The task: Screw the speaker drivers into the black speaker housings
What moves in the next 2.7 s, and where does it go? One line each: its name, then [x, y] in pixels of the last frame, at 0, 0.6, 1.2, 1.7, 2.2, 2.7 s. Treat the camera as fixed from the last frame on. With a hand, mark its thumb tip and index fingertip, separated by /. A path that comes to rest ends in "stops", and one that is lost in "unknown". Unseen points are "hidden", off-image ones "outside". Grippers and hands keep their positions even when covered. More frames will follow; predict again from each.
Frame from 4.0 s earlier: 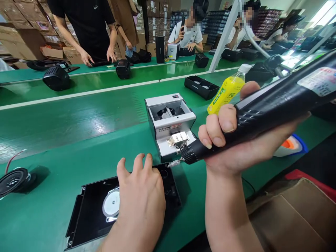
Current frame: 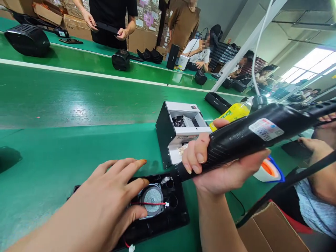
black electric screwdriver: [242, 139] [231, 139] [235, 141] [219, 148] [251, 165] [232, 161]
left hand: [141, 201]/[147, 190] [148, 212]/[154, 194] [148, 210]/[153, 193] [144, 213]/[153, 193] [147, 213]/[151, 192] [144, 214]/[151, 191]
right hand: [284, 145]/[220, 124] [267, 142]/[216, 122] [281, 140]/[225, 123] [258, 162]/[201, 133] unknown

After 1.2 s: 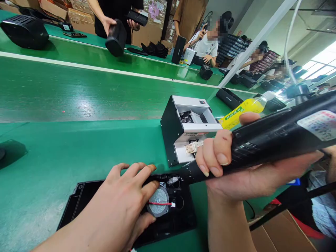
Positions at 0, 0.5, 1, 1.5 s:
black electric screwdriver: [265, 140] [247, 149] [297, 172] [270, 166]

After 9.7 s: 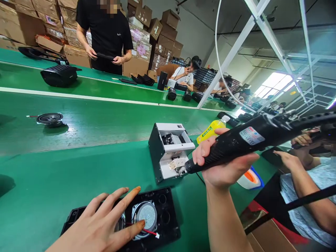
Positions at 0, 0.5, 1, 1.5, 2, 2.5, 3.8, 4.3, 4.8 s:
black electric screwdriver: [237, 142] [246, 164] [192, 174] [164, 160] [152, 166] [149, 165] [235, 140] [277, 160] [252, 177]
left hand: [107, 228]/[143, 222] outside/[150, 225] outside/[149, 223] outside/[150, 221] outside/[150, 220] outside/[149, 220] [147, 233]/[133, 238] [124, 238]/[155, 224] outside/[160, 221]
right hand: [264, 151]/[215, 134] [307, 168]/[246, 133] [233, 157]/[192, 141] [184, 156]/[150, 144] [164, 171]/[143, 152] [162, 176]/[132, 165] [266, 147]/[216, 128] outside/[251, 137] unknown

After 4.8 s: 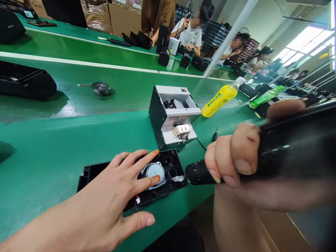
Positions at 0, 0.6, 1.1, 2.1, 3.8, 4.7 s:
black electric screwdriver: [286, 121] [238, 146] [233, 156] [276, 111] [199, 179] [172, 175]
left hand: [151, 215]/[162, 178] [136, 207]/[160, 181] [136, 205]/[159, 183] [136, 195]/[143, 197] [138, 211]/[151, 181] [138, 213]/[149, 184]

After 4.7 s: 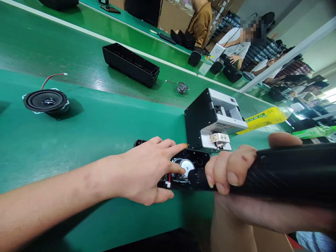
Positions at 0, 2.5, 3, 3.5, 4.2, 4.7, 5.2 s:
black electric screwdriver: [284, 174] hidden hidden [226, 156] [232, 162] [238, 169] [256, 170]

